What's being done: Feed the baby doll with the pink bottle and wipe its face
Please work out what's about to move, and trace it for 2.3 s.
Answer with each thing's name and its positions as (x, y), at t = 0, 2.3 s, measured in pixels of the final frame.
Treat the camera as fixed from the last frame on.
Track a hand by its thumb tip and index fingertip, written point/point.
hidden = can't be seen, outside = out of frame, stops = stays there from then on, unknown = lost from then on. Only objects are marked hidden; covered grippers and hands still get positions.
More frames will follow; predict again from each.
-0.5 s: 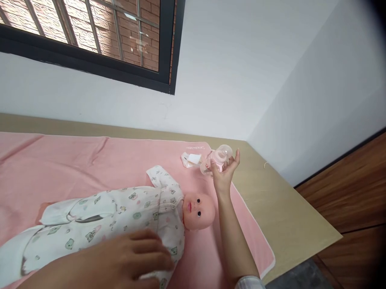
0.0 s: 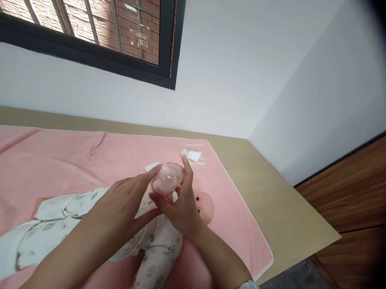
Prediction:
pink baby bottle: (165, 183) (109, 167)
clear bottle cap: (169, 174) (214, 172)
left hand: (163, 204)/(165, 170) (113, 169)/(94, 146)
right hand: (149, 200)/(183, 157) (215, 168)/(218, 166)

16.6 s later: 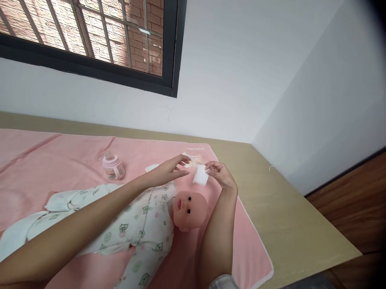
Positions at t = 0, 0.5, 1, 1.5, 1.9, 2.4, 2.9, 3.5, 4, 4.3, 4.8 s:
small white wipe: (201, 175) (181, 188) (168, 186) (166, 195) (173, 209) (174, 212) (174, 208) (176, 203) (177, 201) (177, 199) (179, 202)
left hand: (189, 171)/(191, 162) (180, 189)/(178, 187) (168, 190)/(165, 193) (168, 191)/(160, 196) (172, 207)/(166, 211) (172, 207)/(171, 215) (170, 203)/(173, 209) (170, 199)/(176, 204) (172, 196)/(179, 201) (169, 196)/(178, 202) (170, 200)/(176, 208)
right hand: (206, 172)/(206, 169) (190, 182)/(189, 177) (168, 181)/(167, 167) (194, 172)/(194, 157) (193, 175)/(193, 170) (193, 172)/(194, 168) stops

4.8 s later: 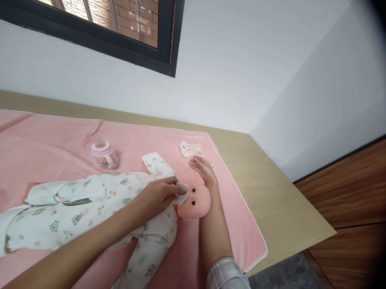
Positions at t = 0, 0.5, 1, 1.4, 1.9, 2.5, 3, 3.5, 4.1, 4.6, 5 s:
small white wipe: (182, 193) (181, 191) (179, 200) (178, 200) (178, 198) (178, 194) (179, 192) (182, 194) (182, 193) (178, 186) (158, 163)
left hand: (174, 192)/(180, 200) (171, 189)/(179, 195) (173, 197)/(181, 203) (174, 199)/(176, 206) (175, 197)/(176, 204) (173, 192)/(179, 195) (174, 189)/(182, 191) (173, 191)/(182, 198) (173, 191)/(181, 198) (170, 188)/(182, 192) (155, 170)/(164, 172)
right hand: (195, 159)/(195, 157) (195, 159)/(195, 157) (196, 159)/(195, 157) (195, 159)/(195, 157) (195, 159)/(195, 157) (195, 159)/(195, 157) (196, 159)/(195, 157) (196, 159)/(195, 157) (196, 159)/(195, 157) (198, 159)/(197, 157) (206, 152)/(206, 150)

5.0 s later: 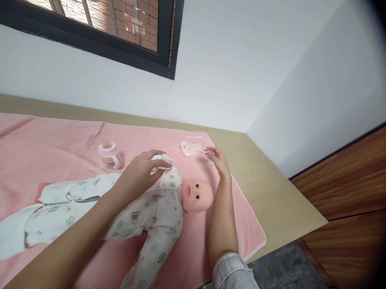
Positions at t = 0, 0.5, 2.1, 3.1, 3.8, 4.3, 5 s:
pink baby bottle: (110, 156) (110, 156) (110, 156) (110, 154) (112, 143) (164, 166) (176, 165)
clear bottle cap: hidden (202, 164) hidden (210, 164) (218, 154) (205, 155) (194, 157)
small white wipe: (162, 162) (159, 165) (191, 147) stops
left hand: (162, 167)/(169, 169) (153, 164)/(160, 167) (100, 143)/(93, 136) (109, 155)/(107, 143) (121, 147)/(117, 137) (166, 173)/(165, 145) (173, 177)/(174, 153)
right hand: (207, 151)/(206, 148) (163, 171)/(153, 174) (202, 148)/(202, 144) (205, 166)/(215, 157) (212, 154)/(220, 148) (194, 170)/(214, 142) (175, 176)/(199, 144)

